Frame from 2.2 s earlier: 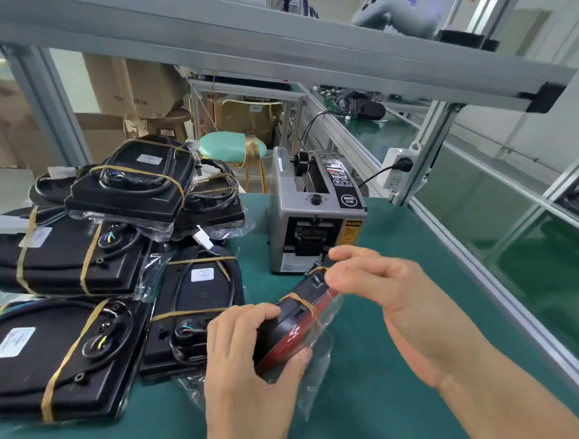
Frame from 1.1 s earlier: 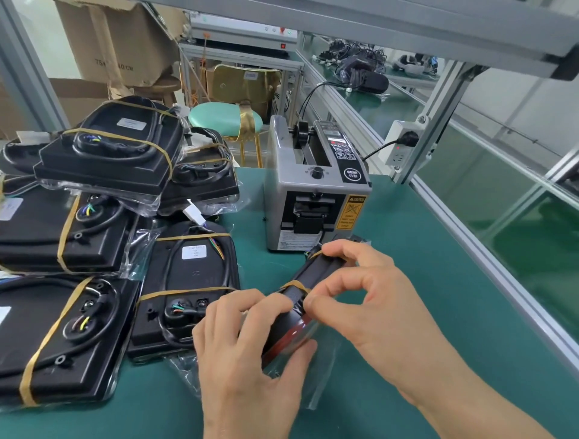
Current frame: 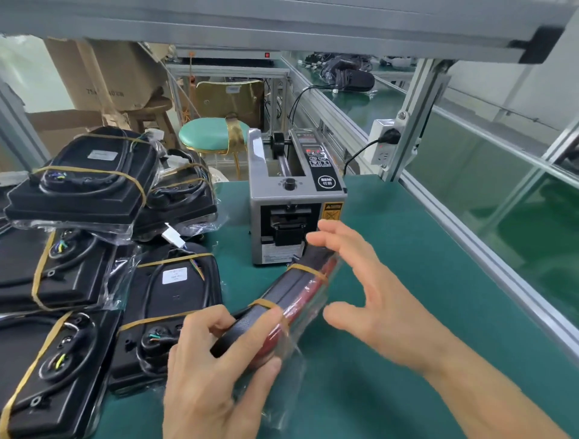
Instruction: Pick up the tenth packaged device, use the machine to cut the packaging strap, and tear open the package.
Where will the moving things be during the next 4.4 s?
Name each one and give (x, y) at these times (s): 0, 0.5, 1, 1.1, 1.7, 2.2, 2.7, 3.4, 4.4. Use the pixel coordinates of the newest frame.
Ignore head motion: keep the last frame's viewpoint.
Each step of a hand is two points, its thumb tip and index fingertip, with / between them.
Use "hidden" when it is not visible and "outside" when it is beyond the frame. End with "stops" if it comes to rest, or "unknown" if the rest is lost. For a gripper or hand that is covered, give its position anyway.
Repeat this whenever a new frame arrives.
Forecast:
black and red tail light in clear plastic with rubber bands: (276, 310) (290, 316) (279, 320) (276, 321) (260, 326) (269, 318) (266, 318) (270, 314) (275, 316)
left hand: (280, 363)/(279, 305) (307, 377)/(302, 297) unknown
right hand: (322, 313)/(300, 239) (306, 324)/(298, 275) (315, 230)/(311, 235) (305, 217)/(304, 218) (295, 219)/(307, 221) (284, 296)/(298, 313) (280, 289)/(288, 310) (279, 298)/(284, 314) (284, 294)/(285, 284)

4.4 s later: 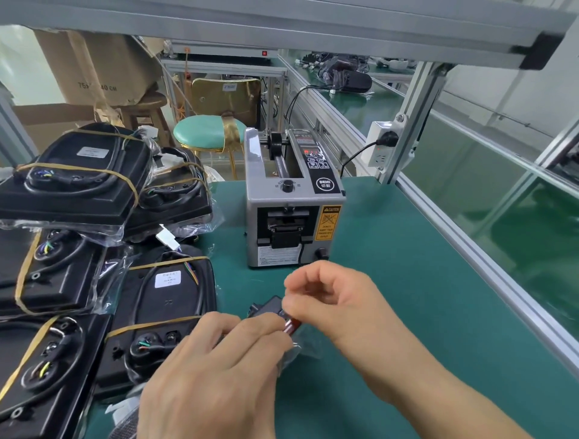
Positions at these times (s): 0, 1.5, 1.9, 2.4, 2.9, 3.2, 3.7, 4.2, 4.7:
black and red tail light in clear plastic with rubber bands: (271, 324) (259, 336) (249, 330) (241, 342) (231, 359) (256, 332) (273, 315) (275, 318) (280, 317)
left hand: (273, 343)/(291, 345) (277, 369)/(229, 272) (237, 346)/(231, 295) (185, 398)/(233, 381) (281, 383)/(226, 343) (301, 351)/(243, 329) (304, 318)/(273, 309) (309, 320)/(275, 299) (318, 323)/(310, 308)
right hand: (281, 300)/(282, 290) (289, 333)/(281, 270) (305, 296)/(304, 331) (298, 230)/(298, 231) (288, 227)/(307, 231) (324, 204)/(344, 213) (292, 296)/(303, 309) (285, 303)/(295, 313) (295, 313)/(309, 331)

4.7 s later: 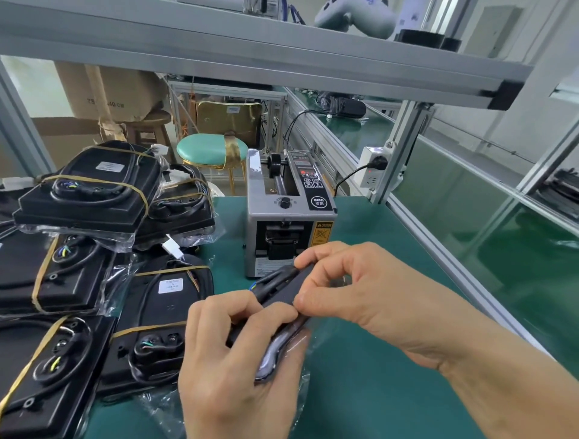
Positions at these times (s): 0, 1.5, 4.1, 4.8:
black and red tail light in clear plastic with rubber bands: (276, 315) (281, 342) (255, 335) (247, 342)
left hand: (308, 323)/(302, 308) (223, 363)/(218, 343) (282, 354)/(234, 311) (273, 358)/(231, 333)
right hand: (289, 311)/(301, 326) (299, 374)/(287, 294) (301, 225)/(302, 233) (239, 313)/(235, 323)

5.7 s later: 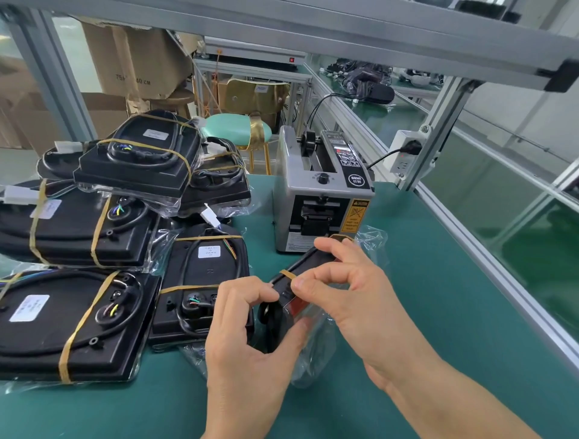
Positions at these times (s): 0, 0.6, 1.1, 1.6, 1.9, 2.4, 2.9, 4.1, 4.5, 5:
black and red tail light in clear plastic with rubber bands: (297, 297) (297, 298) (306, 294) (305, 298) (308, 295) (320, 287) (305, 286) (311, 294) stops
left hand: (312, 317)/(281, 293) (311, 319)/(287, 293) (308, 315)/(294, 302) (311, 320)/(293, 297) (288, 329)/(285, 303) (336, 312)/(347, 275) (314, 341)/(324, 291) (316, 302)/(320, 261) (316, 307)/(323, 256) (314, 305)/(335, 251)
right hand: (287, 282)/(287, 289) (286, 283)/(286, 289) (312, 282)/(320, 251) (306, 269)/(313, 253) (353, 288)/(346, 249) (358, 243)/(354, 244) (323, 208)/(326, 211) (321, 251)/(329, 259) (317, 256)/(325, 265) (313, 259)/(325, 268)

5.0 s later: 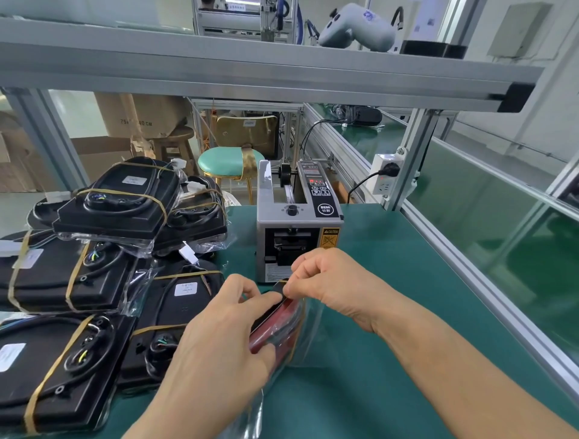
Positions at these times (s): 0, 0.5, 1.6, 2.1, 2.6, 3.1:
black and red tail light in clear plastic with rubber bands: (276, 328) (278, 331) (270, 331) (255, 318) (246, 276) (174, 285)
left hand: (276, 341)/(295, 284) (277, 342)/(302, 291) (286, 349)/(293, 299) (256, 342)/(236, 278) (256, 310)/(273, 299) (222, 351)/(213, 305)
right hand: (278, 293)/(288, 302) (280, 293)/(290, 304) (280, 288)/(283, 283) (281, 304)/(285, 272) (263, 278)/(237, 268) (209, 272)/(208, 277)

